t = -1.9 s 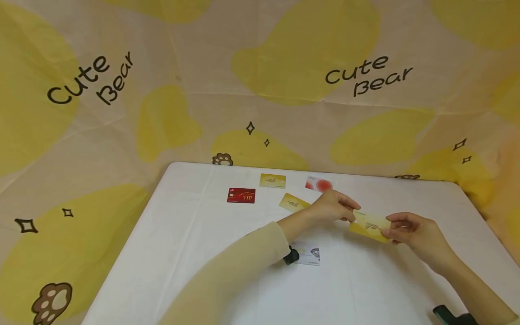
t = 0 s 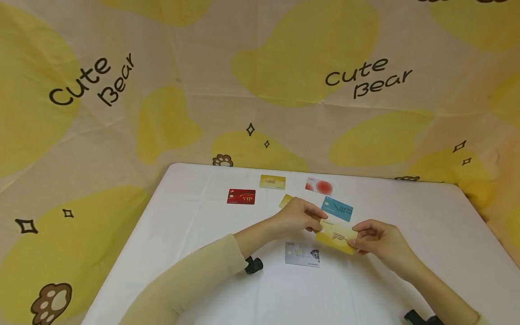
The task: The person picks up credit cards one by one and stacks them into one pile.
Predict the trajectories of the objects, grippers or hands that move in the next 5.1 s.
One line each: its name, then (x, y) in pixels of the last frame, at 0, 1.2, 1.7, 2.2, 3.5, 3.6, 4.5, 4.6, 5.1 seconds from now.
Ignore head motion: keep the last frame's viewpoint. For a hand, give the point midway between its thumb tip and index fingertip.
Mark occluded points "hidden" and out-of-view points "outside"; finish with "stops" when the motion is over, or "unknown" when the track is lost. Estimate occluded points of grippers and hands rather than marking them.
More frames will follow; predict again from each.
gold credit card: (337, 237) (312, 246) (307, 248) (303, 253) stops
left hand: (323, 225) (297, 237) (292, 239) (288, 246) (285, 249) (286, 249) (283, 240) (280, 235) (264, 214)
right hand: (348, 238) (323, 244) (316, 244) (311, 249) (310, 253) (310, 254) (312, 243) (312, 238) (303, 220)

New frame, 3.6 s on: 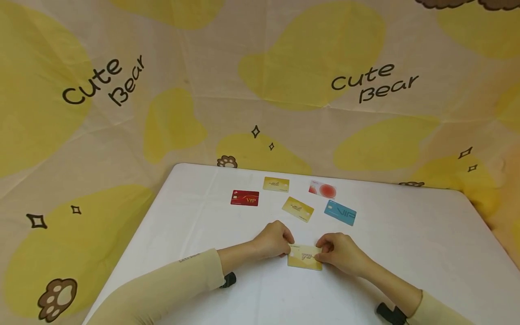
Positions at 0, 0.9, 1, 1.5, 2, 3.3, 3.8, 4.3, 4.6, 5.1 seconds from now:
left hand: (289, 251) (286, 242) (283, 237) (268, 215) (254, 203) (227, 190) (229, 192) (230, 194) stops
right hand: (313, 256) (315, 246) (315, 241) (307, 223) (296, 212) (269, 198) (261, 193) (255, 197) stops

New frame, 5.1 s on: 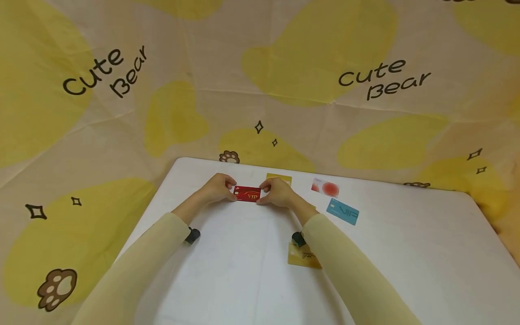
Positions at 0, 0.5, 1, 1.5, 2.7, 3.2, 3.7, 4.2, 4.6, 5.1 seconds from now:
red VIP card: (247, 194) (247, 194) (247, 194) (248, 195) (249, 191) (253, 193) (260, 197) (270, 205) (279, 211) (289, 220)
left hand: (233, 193) (233, 193) (233, 192) (233, 192) (233, 187) (237, 188) (242, 192) (251, 199) (259, 204) (270, 212)
right hand: (255, 196) (255, 196) (255, 195) (255, 194) (257, 189) (263, 190) (270, 194) (280, 199) (288, 205) (299, 215)

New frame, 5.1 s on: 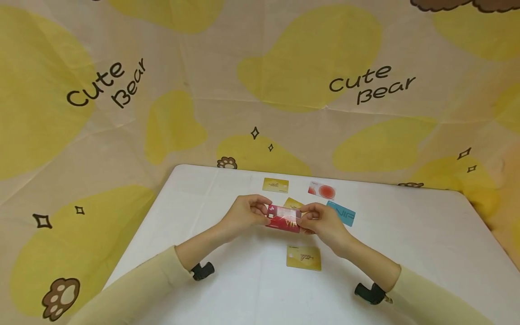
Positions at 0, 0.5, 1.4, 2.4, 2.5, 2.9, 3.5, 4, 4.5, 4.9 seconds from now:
red VIP card: (283, 218) (291, 227) (299, 236) (304, 250) (304, 251) (305, 255) stops
left hand: (268, 214) (275, 221) (284, 231) (288, 246) (288, 248) (287, 250) (288, 252) (288, 252) (288, 239) (285, 220)
right hand: (296, 217) (304, 224) (312, 234) (315, 247) (315, 249) (314, 252) (315, 255) (314, 255) (315, 248) (317, 233)

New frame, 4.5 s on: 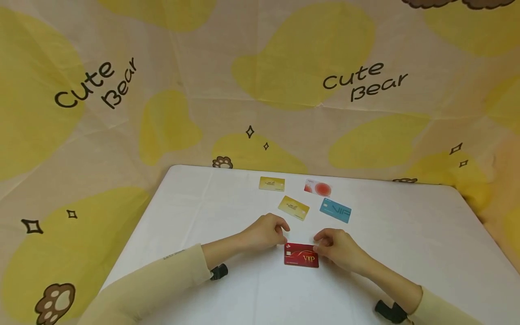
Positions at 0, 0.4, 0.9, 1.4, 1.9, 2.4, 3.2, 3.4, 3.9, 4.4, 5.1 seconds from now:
left hand: (285, 238) (282, 219) (280, 205) (279, 199) (279, 201) (281, 204) (282, 203) (282, 204) (281, 204) (282, 204) (286, 209)
right hand: (311, 246) (313, 231) (311, 217) (308, 209) (305, 210) (302, 213) (302, 214) (303, 214) (304, 211) (306, 211) (313, 213)

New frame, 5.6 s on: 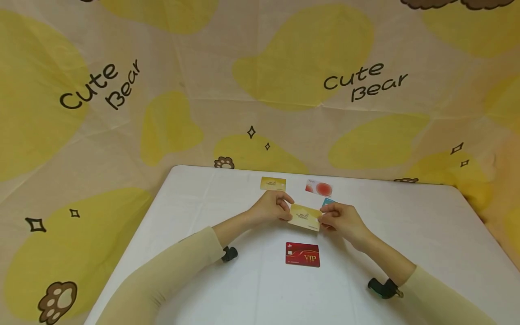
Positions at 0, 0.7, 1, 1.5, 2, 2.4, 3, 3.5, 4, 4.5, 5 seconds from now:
gold credit card: (305, 218) (305, 226) (305, 230) (305, 238) (304, 245) (304, 251) stops
left hand: (290, 212) (289, 220) (289, 224) (289, 233) (289, 241) (288, 247) stops
right hand: (317, 215) (318, 222) (317, 227) (318, 235) (315, 242) (314, 247) (313, 250) stops

